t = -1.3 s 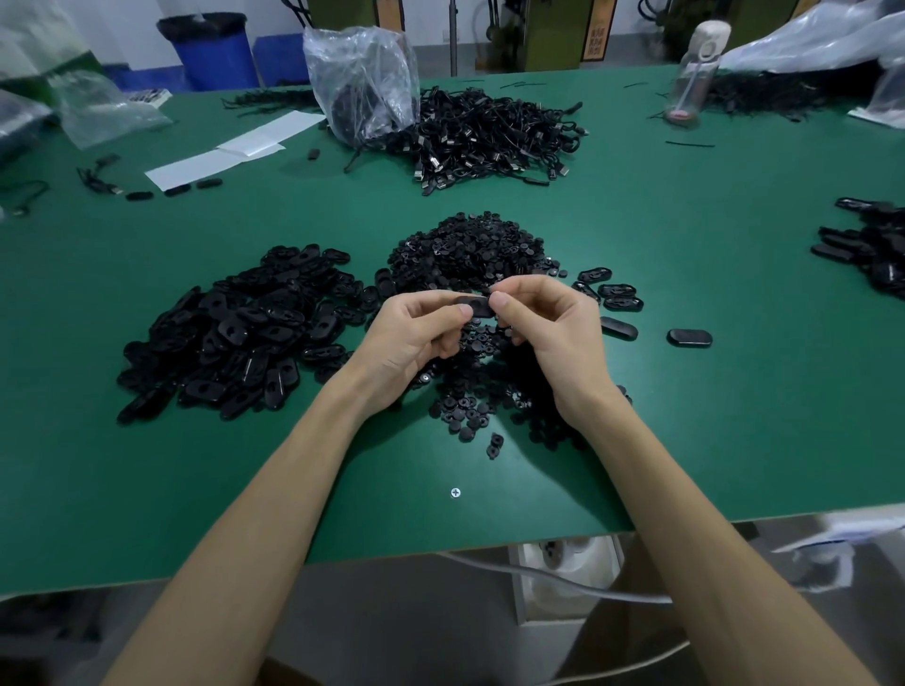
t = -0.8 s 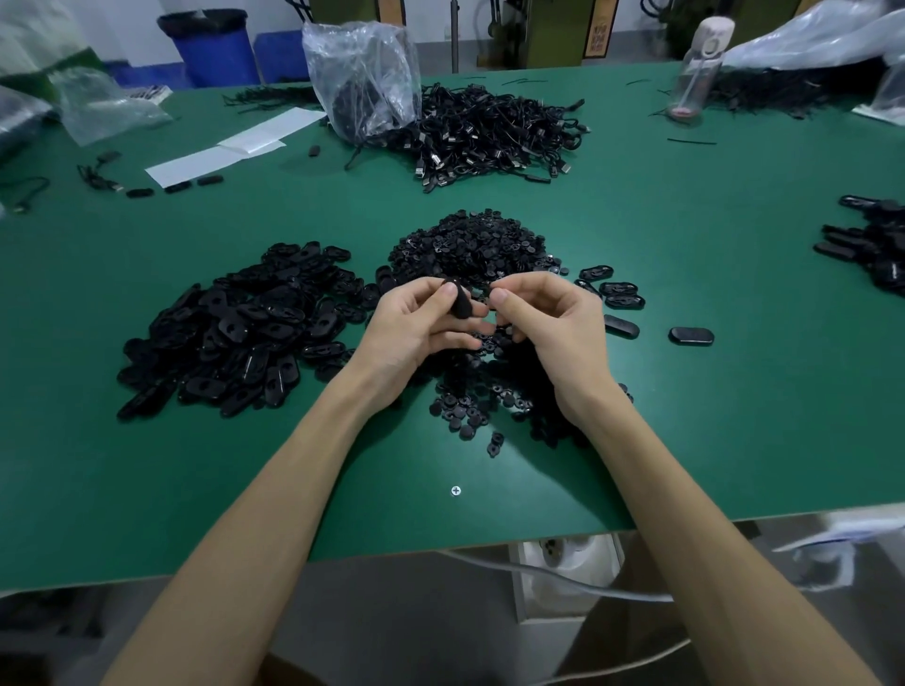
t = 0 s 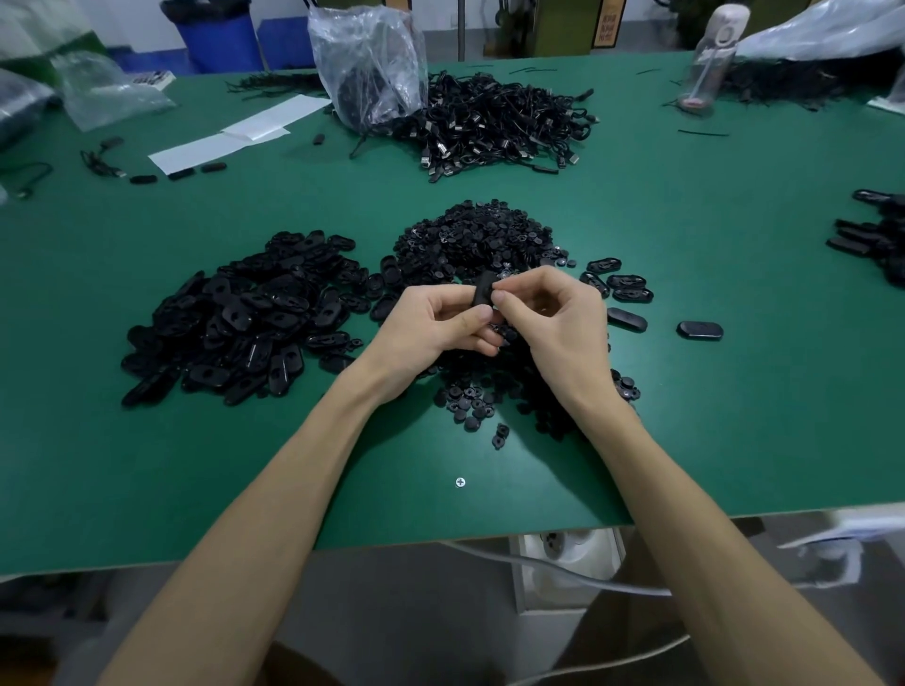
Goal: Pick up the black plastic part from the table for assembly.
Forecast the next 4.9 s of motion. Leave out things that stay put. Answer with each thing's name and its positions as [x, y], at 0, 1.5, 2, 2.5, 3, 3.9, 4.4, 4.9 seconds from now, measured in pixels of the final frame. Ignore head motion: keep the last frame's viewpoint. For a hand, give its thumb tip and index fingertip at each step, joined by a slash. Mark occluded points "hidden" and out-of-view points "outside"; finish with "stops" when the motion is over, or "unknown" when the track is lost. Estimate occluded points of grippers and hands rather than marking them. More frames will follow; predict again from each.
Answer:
left hand: [487, 315]/[502, 305] [483, 300]/[492, 325] [478, 298]/[487, 306] [485, 295]/[495, 300] [481, 297]/[491, 304] [481, 304]/[486, 306] stops

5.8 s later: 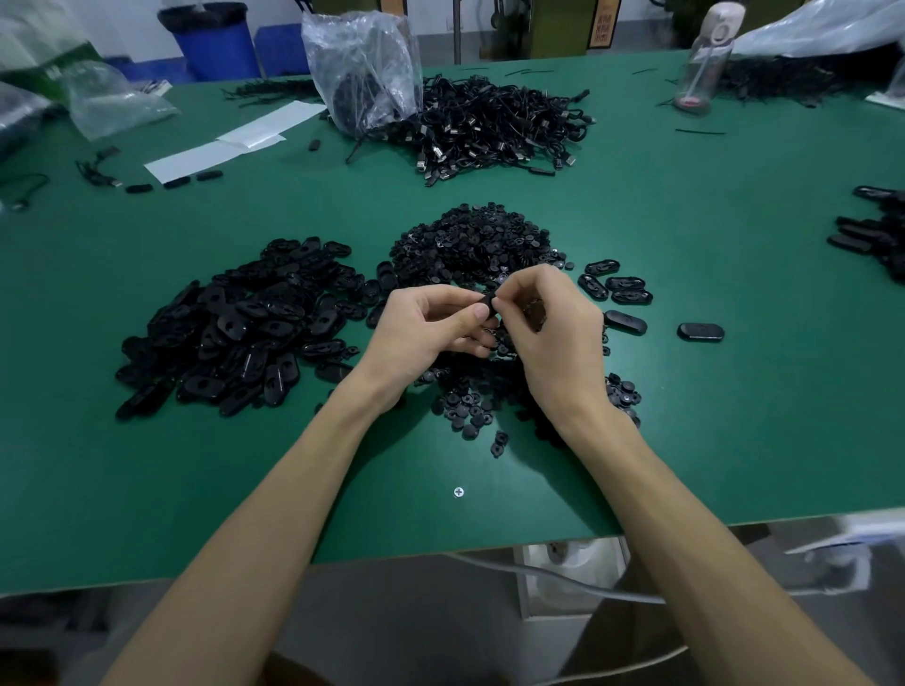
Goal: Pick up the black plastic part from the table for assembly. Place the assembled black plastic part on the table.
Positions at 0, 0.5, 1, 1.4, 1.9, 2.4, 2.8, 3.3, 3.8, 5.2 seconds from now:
black oval plastic shell: [488, 304] [489, 292] [490, 298] [491, 301] [457, 287] [484, 295] [486, 296] [470, 307] [471, 308] [638, 271]
left hand: [481, 312]/[486, 307] [470, 298]/[479, 295] [473, 304]/[479, 305] [480, 312]/[482, 306] [458, 297]/[460, 301] [477, 308]/[476, 306] [479, 307]/[479, 306] [471, 317]/[478, 316] [469, 319]/[477, 315] [352, 309]/[357, 291]
right hand: [503, 301]/[505, 299] [515, 287]/[526, 283] [505, 295]/[512, 293] [505, 302]/[513, 301] [489, 319]/[471, 286] [496, 298]/[490, 280] [495, 299]/[491, 285] [485, 310]/[486, 306] [486, 312]/[487, 311] [609, 285]/[651, 276]

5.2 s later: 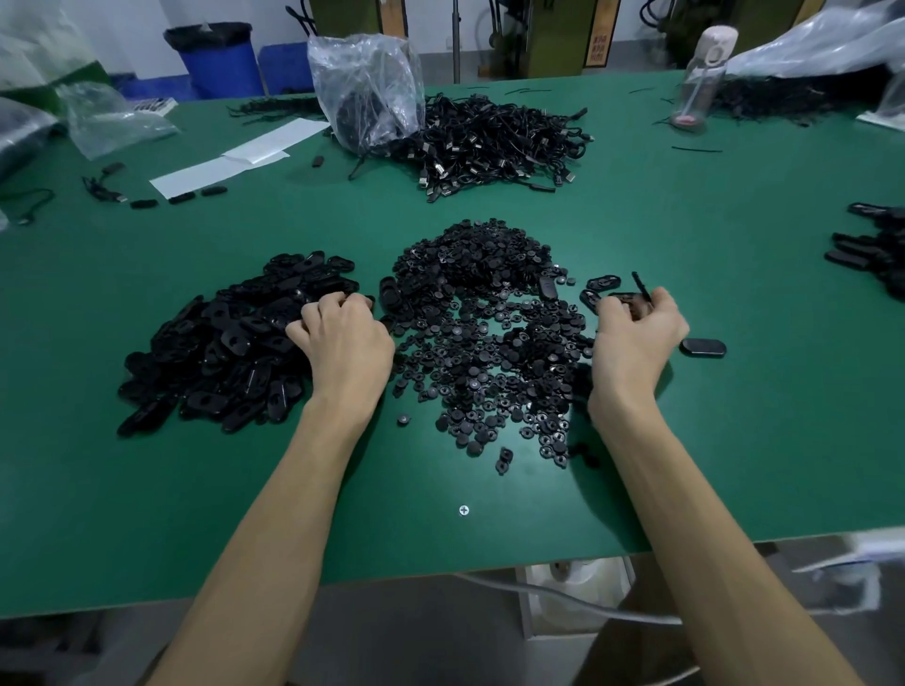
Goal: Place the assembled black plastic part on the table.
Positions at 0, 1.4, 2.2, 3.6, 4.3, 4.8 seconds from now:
black oval plastic shell: hidden [435, 280] [467, 302] [480, 307] [487, 310] [487, 308]
left hand: [355, 324]/[361, 306] [428, 298]/[434, 270] [461, 302]/[461, 308] [463, 295]/[470, 319] [473, 299]/[482, 306] [480, 305]/[483, 307]
right hand: [611, 301]/[653, 291] [527, 318]/[517, 315] [509, 316]/[512, 319] [517, 309]/[502, 301] [507, 310]/[510, 304] [501, 314]/[501, 308]

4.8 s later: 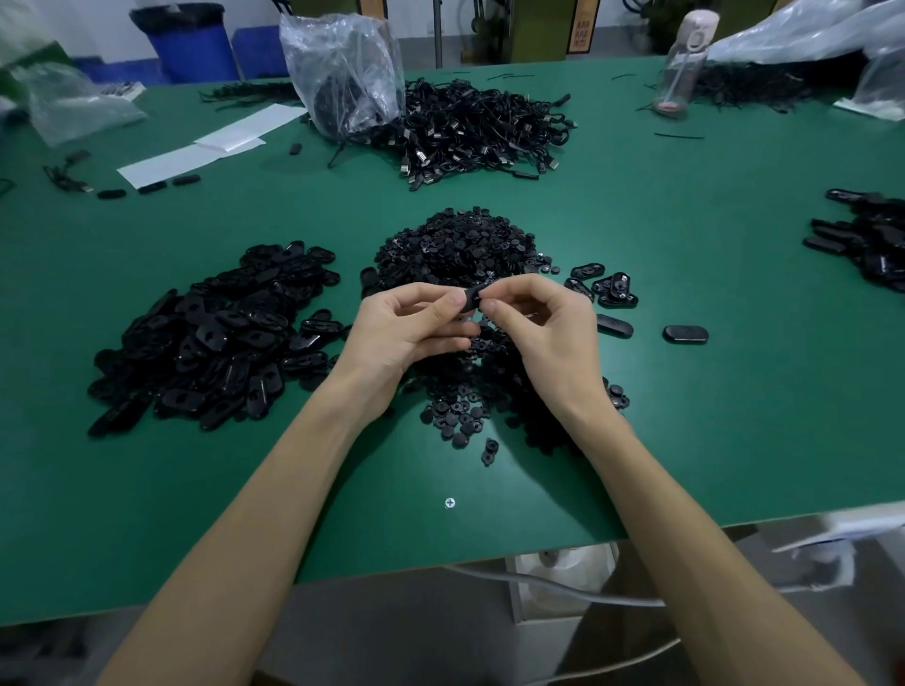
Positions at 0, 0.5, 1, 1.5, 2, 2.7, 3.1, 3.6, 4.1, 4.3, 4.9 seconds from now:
black oval plastic shell: [471, 298] [475, 301] [477, 302] [473, 298] [477, 302] [462, 300] [479, 303] [476, 303] [470, 317] [469, 317] [476, 309]
left hand: [463, 295]/[466, 297] [468, 304]/[471, 303] [467, 303]/[473, 302] [459, 298]/[466, 299] [465, 302]/[470, 303] [465, 310]/[468, 313] [472, 314]/[475, 317] [472, 315]/[474, 319] [467, 327]/[481, 331] [464, 328]/[480, 330] [470, 318]/[477, 314]
right hand: [485, 304]/[484, 298] [489, 302]/[488, 295] [490, 300]/[491, 297] [490, 300]/[487, 293] [491, 299]/[489, 293] [472, 303]/[466, 303] [496, 295]/[485, 289] [493, 296]/[485, 296] [481, 309]/[479, 310] [478, 308]/[478, 309] [490, 300]/[485, 302]

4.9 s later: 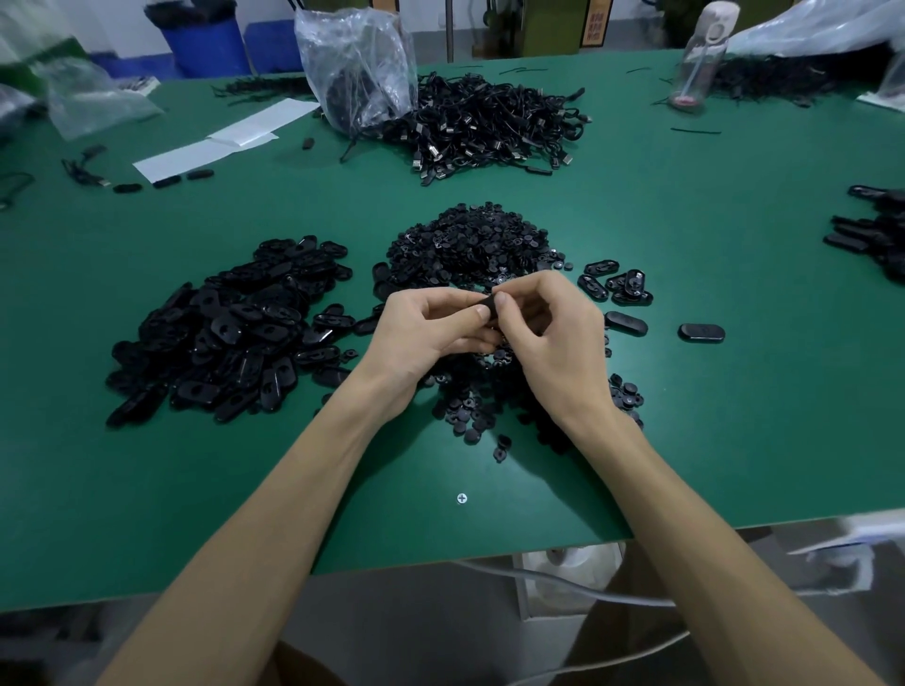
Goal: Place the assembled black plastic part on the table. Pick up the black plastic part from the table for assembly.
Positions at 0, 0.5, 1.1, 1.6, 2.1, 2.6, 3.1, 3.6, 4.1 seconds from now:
black oval plastic shell: [489, 306] [573, 273] hidden hidden hidden hidden hidden hidden hidden
black oval plastic shell: hidden hidden hidden [437, 287] [464, 297] [470, 303] [477, 307] [479, 306] [457, 294]
left hand: [483, 315]/[490, 310] [344, 285]/[353, 270] [339, 279]/[342, 284] [447, 293]/[447, 278] [462, 298]/[468, 288] [471, 311]/[478, 288] [486, 323]/[483, 291] [485, 323]/[485, 294] [454, 287]/[456, 280]
right hand: [504, 296]/[499, 298] [598, 272]/[588, 265] [574, 291]/[569, 264] [505, 318]/[506, 315] [518, 305]/[511, 296] [522, 308]/[513, 301] [507, 295]/[510, 286] [507, 297]/[509, 291] [498, 297]/[497, 291]

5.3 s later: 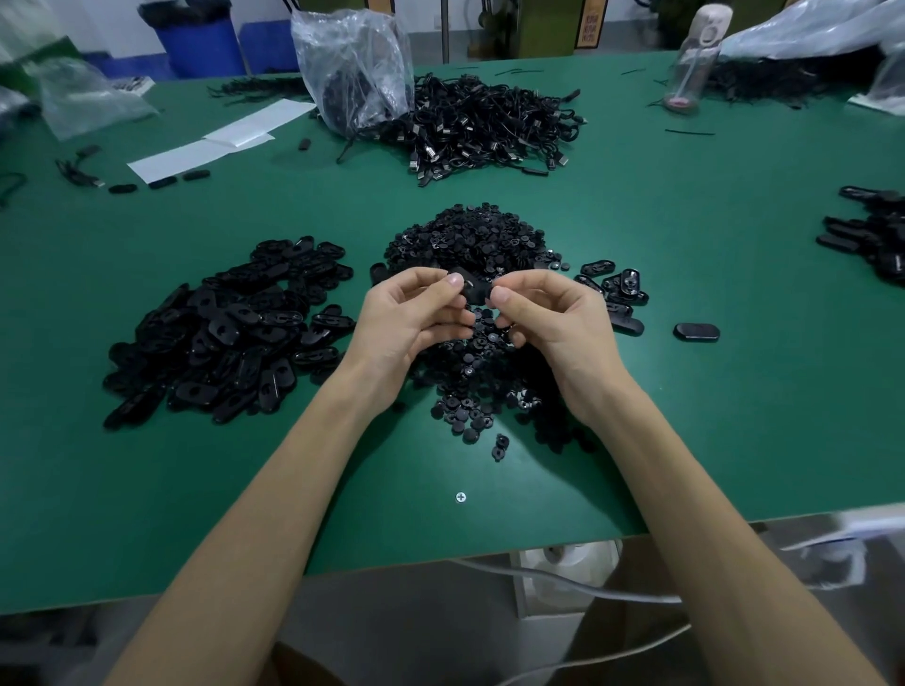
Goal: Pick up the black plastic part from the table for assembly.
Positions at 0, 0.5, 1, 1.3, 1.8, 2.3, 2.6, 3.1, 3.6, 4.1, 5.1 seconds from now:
black oval plastic shell: [471, 287] [479, 289] [474, 287] [479, 287] [487, 294] [484, 301] [485, 302] [486, 301] [487, 293] stops
left hand: [461, 283]/[458, 285] [467, 283]/[470, 291] [457, 284]/[462, 292] [460, 285]/[463, 293] [476, 303]/[480, 302] [474, 313]/[475, 308] [477, 311]/[479, 311] [476, 308]/[485, 303] [476, 296]/[481, 299] [468, 290]/[472, 295] [480, 305]/[486, 302]

